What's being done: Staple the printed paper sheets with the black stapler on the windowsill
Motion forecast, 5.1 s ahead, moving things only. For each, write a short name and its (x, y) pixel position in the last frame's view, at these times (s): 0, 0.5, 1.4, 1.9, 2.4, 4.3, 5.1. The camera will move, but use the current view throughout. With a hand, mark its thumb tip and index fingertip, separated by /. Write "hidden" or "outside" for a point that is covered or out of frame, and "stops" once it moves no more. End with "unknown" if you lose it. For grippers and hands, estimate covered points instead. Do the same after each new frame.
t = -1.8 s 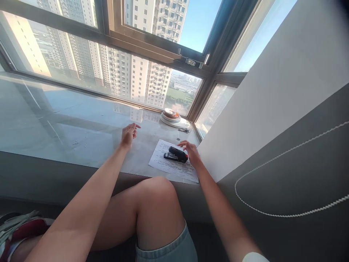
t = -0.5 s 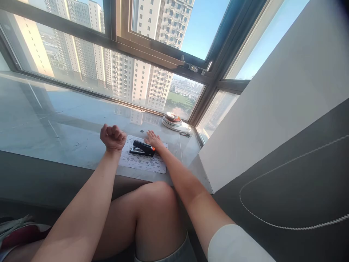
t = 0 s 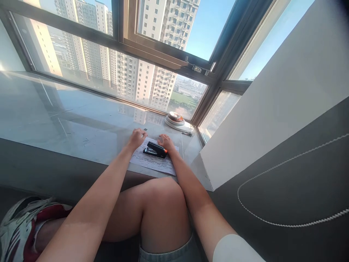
black stapler: (155, 150) (155, 149) (167, 133) (165, 138) (165, 138) (165, 141) (172, 131)
right hand: (158, 140)/(158, 136) (152, 151)/(151, 145) (172, 133)/(167, 128) (167, 134)/(164, 134) (166, 131)/(163, 132) (164, 136)/(162, 136) (170, 132)/(173, 129)

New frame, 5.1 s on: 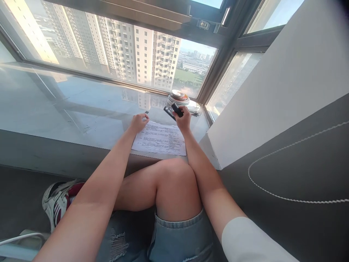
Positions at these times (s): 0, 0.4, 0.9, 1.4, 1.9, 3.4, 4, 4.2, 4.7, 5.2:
black stapler: (174, 111) (160, 125) (159, 128) (159, 128) (158, 126) (165, 118) (158, 127) stops
left hand: (148, 120)/(149, 121) (149, 120)/(150, 120) (143, 112)/(146, 112) (145, 113)/(148, 117) (145, 113)/(148, 118) (138, 105)/(139, 105) (156, 121)/(151, 116) (156, 119)/(150, 117) (138, 108)/(140, 112) (144, 115)/(148, 114)
right hand: (172, 112)/(175, 108) (157, 127)/(162, 124) (168, 112)/(168, 124) (168, 114)/(168, 125) (169, 115)/(167, 125) (165, 120)/(163, 115) (153, 123)/(153, 120) (155, 121)/(151, 118) (189, 116)/(187, 117) (188, 117)/(186, 117)

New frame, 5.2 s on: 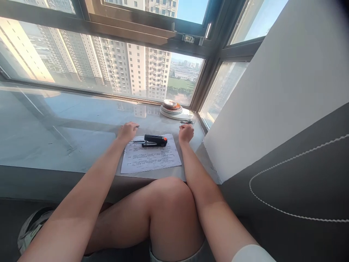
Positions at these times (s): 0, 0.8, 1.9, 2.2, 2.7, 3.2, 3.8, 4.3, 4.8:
left hand: (136, 129)/(140, 127) (136, 124)/(138, 126) (148, 141)/(147, 136) stops
right hand: (182, 128)/(180, 127) (146, 144)/(144, 137) (150, 138)/(151, 133) stops

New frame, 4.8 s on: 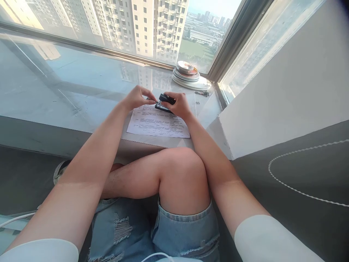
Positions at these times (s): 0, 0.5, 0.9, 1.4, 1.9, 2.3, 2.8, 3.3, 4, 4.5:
black stapler: (166, 103) (165, 104) (165, 103) (165, 103) (164, 103) (167, 102) (165, 102) (157, 107) (184, 117) (184, 117)
printed paper sheets: (158, 122) (158, 122) (158, 122) (158, 122) (158, 122) (158, 122) (158, 122) (158, 122) (158, 122) (166, 119)
left hand: (157, 105)/(155, 100) (155, 91)/(154, 91) (158, 96)/(156, 91) (159, 106)/(158, 104) (157, 106)/(157, 104) (157, 103)/(156, 100) (159, 107)/(160, 95) (146, 81)/(147, 87) (137, 82)/(138, 91) (112, 76)/(112, 85)
right hand: (161, 103)/(162, 98) (160, 104)/(161, 99) (161, 104)/(161, 98) (160, 104)/(161, 99) (160, 104)/(161, 99) (163, 102)/(164, 96) (161, 103)/(160, 97) (151, 106)/(152, 100) (194, 103)/(202, 96) (176, 101)/(182, 99)

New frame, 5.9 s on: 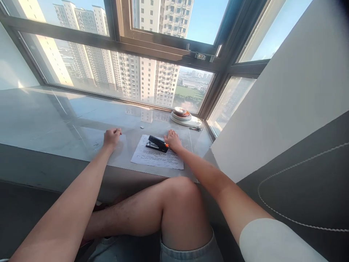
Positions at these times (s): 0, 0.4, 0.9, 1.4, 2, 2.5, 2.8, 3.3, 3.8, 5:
black stapler: (158, 144) (161, 144) (160, 142) (189, 144) (189, 147) stops
right hand: (165, 136)/(167, 132) (169, 136)/(169, 134) (161, 144)/(160, 136) (191, 145)/(188, 140) (185, 144)/(185, 143) (180, 134)/(188, 138) (179, 136)/(185, 142) (179, 136)/(185, 141) (179, 136)/(186, 140) (186, 127)/(186, 137)

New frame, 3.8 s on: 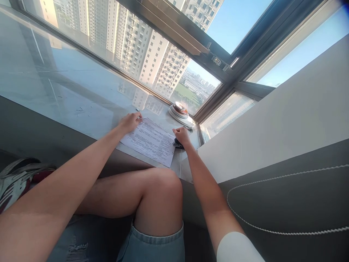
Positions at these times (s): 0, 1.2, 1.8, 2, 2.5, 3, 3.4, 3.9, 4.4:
black stapler: (178, 143) (180, 143) (183, 141) (191, 133) (155, 131) (156, 133) (156, 132) (155, 126) (161, 130)
left hand: (142, 120)/(142, 120) (142, 120)/(141, 120) (141, 120)/(140, 120) (141, 121)/(140, 120) (141, 124)/(139, 123) (140, 114)/(141, 113) (140, 107)/(146, 113) (140, 107)/(148, 120) (135, 106)/(136, 108)
right hand: (173, 130)/(180, 135) (184, 123)/(181, 133) (182, 141)/(184, 141) (190, 134)/(191, 135) (155, 130)/(156, 129) (168, 130)/(164, 134) (162, 129)/(160, 128) (161, 133)/(153, 127) (160, 132)/(160, 126)

